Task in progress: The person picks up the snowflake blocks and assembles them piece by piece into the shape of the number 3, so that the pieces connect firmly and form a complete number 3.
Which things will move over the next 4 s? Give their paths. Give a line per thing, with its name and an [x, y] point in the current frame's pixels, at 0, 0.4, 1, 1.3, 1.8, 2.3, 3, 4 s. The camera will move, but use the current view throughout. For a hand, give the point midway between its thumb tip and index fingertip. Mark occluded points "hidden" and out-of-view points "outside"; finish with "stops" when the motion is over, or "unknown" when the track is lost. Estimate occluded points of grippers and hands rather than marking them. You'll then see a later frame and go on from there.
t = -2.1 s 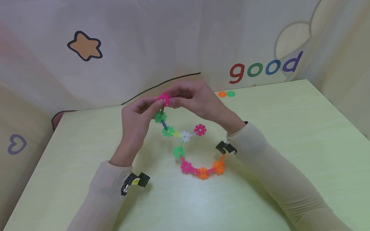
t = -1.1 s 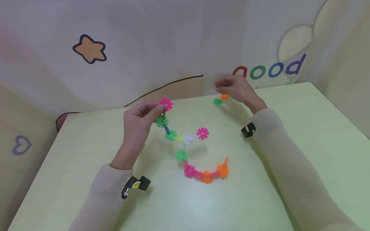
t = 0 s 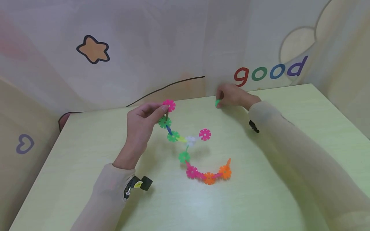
green snowflake block: [217, 103] [203, 98] [186, 95] [183, 97] [181, 100] [180, 102] [179, 103] [176, 104]
right hand: [217, 104] [204, 99] [191, 97] [189, 99] [186, 102] [185, 103] [184, 105] [185, 102]

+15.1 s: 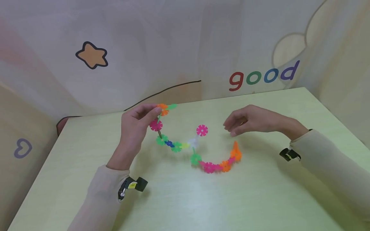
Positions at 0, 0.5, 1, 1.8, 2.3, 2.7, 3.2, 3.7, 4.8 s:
multicolored snowflake block chain: [193, 142] [191, 141] [196, 131] [196, 127] [198, 128] [200, 128] [201, 129] stops
green snowflake block: [159, 117] [158, 118] [160, 117] hidden hidden [172, 115] [175, 116] stops
orange snowflake block: [163, 110] [162, 109] [161, 109] [162, 112] [163, 115] [167, 117] [170, 120] [173, 122] [173, 121]
green snowflake block: [172, 107] [171, 106] [169, 105] [168, 110] [169, 116] [171, 122] [172, 127] [171, 128] hidden
left hand: [163, 108] [162, 108] [162, 109] [165, 113] [167, 115] [170, 117] [170, 119] [174, 120] [175, 123]
right hand: [227, 131] [230, 144] [234, 128] [233, 132] [226, 146] [217, 157] [213, 161] [212, 157] [217, 130]

